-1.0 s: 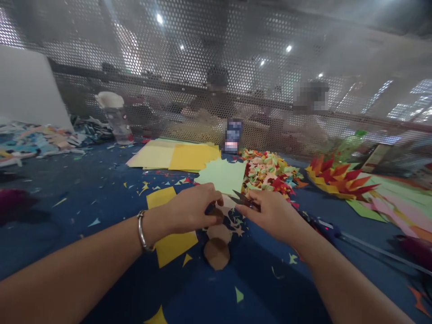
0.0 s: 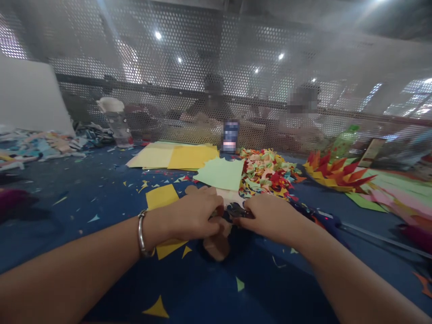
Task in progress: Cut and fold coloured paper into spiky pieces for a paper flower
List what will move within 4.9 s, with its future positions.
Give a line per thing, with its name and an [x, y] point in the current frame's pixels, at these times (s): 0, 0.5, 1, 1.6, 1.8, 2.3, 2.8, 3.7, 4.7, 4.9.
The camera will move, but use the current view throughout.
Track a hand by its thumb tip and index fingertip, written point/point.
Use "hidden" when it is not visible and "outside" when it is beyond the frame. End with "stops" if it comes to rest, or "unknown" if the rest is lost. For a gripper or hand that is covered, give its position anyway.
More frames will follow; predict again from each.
dark-handled scissors: [240, 212] [246, 219] [246, 226] stops
pale pink paper circle: [223, 229] [223, 229] [225, 215] [222, 194] [224, 190] [228, 188] stops
left hand: [221, 224]/[221, 217] [221, 215]/[223, 208] [218, 211]/[222, 210] [230, 189]/[228, 182] [230, 187]/[227, 176] [230, 185]/[230, 178] [233, 190]/[232, 171] [227, 196]/[230, 180] [219, 198]/[221, 187] [225, 196]/[223, 188]
right hand: [239, 218]/[253, 219] [237, 209]/[248, 212] [234, 206]/[237, 209] [234, 200]/[227, 199] [235, 196]/[231, 199] [234, 190]/[236, 191] [233, 190]/[238, 188] [232, 194]/[234, 197] [235, 201]/[238, 203] [238, 198]/[241, 201]

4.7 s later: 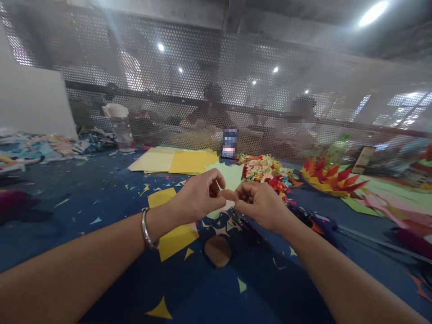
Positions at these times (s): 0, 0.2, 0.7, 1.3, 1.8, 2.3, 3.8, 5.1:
left hand: [221, 200]/[223, 190] [226, 198]/[224, 191] [230, 202]/[232, 207] [230, 186]/[224, 187] [232, 195]/[236, 197] [237, 198]/[238, 198] [238, 191]/[223, 184] [237, 192]/[228, 192]
right hand: [236, 204]/[239, 205] [239, 200]/[242, 203] [237, 203]/[238, 204] [232, 200]/[228, 197] [235, 194]/[234, 197] [235, 192]/[235, 195] stops

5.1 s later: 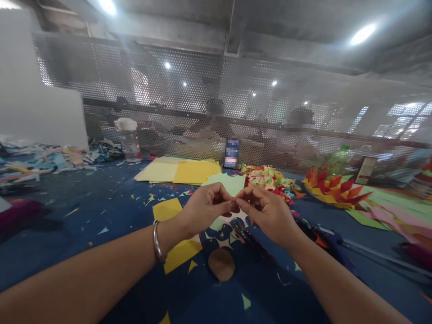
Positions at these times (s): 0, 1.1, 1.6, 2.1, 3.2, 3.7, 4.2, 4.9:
pale pink paper circle: [234, 202] [233, 204] [234, 202] [237, 199] [230, 219] hidden hidden hidden
light green paper circle: [216, 225] [216, 225] [216, 225] [216, 225] [217, 223] [224, 204] stops
left hand: [240, 203]/[231, 204] [241, 207]/[235, 199] [239, 205]/[235, 210] [239, 201]/[239, 208] [217, 224]/[219, 219] [229, 208]/[225, 203] [232, 207]/[230, 202] [233, 200]/[227, 210]
right hand: [239, 201]/[238, 203] [238, 202]/[240, 208] [239, 200]/[241, 205] [242, 195]/[245, 203] [238, 217]/[239, 222] [238, 210]/[237, 211] [237, 212]/[231, 202] [238, 209]/[232, 203]

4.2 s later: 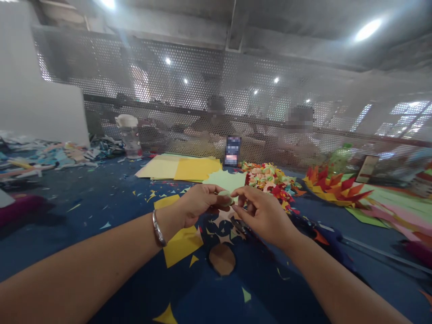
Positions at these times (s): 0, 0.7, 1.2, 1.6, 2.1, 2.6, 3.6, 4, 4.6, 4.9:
light green paper circle: [225, 198] [227, 200] [230, 199] [230, 199] [232, 200] [233, 200] [232, 202] [234, 202] stops
left hand: [233, 203]/[231, 199] [234, 196]/[227, 206] [233, 197]/[231, 199] [235, 197]/[234, 201] [237, 207]/[241, 205] [237, 203]/[236, 202] [221, 208]/[221, 209] [233, 203]/[232, 205] stops
right hand: [237, 208]/[231, 199] [239, 206]/[232, 199] [239, 204]/[235, 205] [239, 204]/[237, 206] [240, 203]/[241, 207] [240, 200]/[241, 203] [241, 208]/[244, 211] stops

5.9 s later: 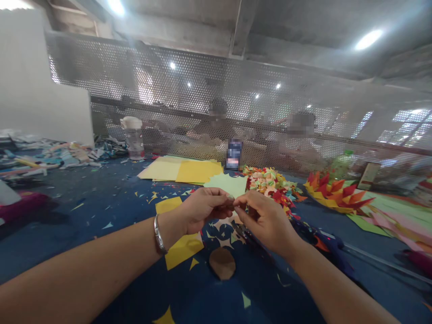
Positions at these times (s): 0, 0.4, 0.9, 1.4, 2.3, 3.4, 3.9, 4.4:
left hand: [236, 198]/[232, 203] [238, 204]/[240, 209] [241, 211]/[239, 212] [238, 211]/[239, 213] [242, 212]/[240, 220] [237, 191]/[235, 198] [233, 190]/[232, 197] [233, 192]/[234, 201]
right hand: [239, 209]/[234, 208] [241, 206]/[240, 208] [241, 205]/[241, 207] [241, 206]/[241, 205] [242, 207]/[243, 210] [245, 203]/[244, 206] [243, 205]/[239, 201] [246, 200]/[245, 202]

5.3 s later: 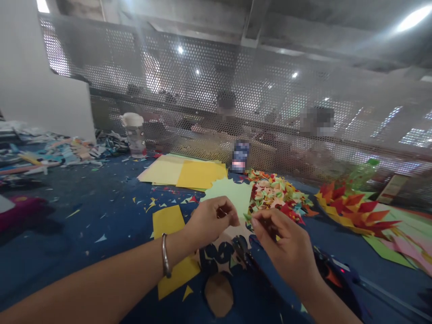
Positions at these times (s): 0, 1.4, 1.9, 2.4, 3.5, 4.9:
light green paper circle: [247, 217] [238, 225] [239, 226] [239, 230] [236, 227] [240, 230]
left hand: [238, 216]/[237, 220] [239, 226]/[240, 220] [242, 226]/[239, 225] [242, 227]/[243, 230] [236, 225]/[235, 226] [241, 225]/[242, 227]
right hand: [255, 223]/[254, 224] [244, 228]/[248, 234] [246, 227]/[249, 233] [246, 229]/[249, 236] [244, 235]/[240, 234] [247, 230]/[245, 232]

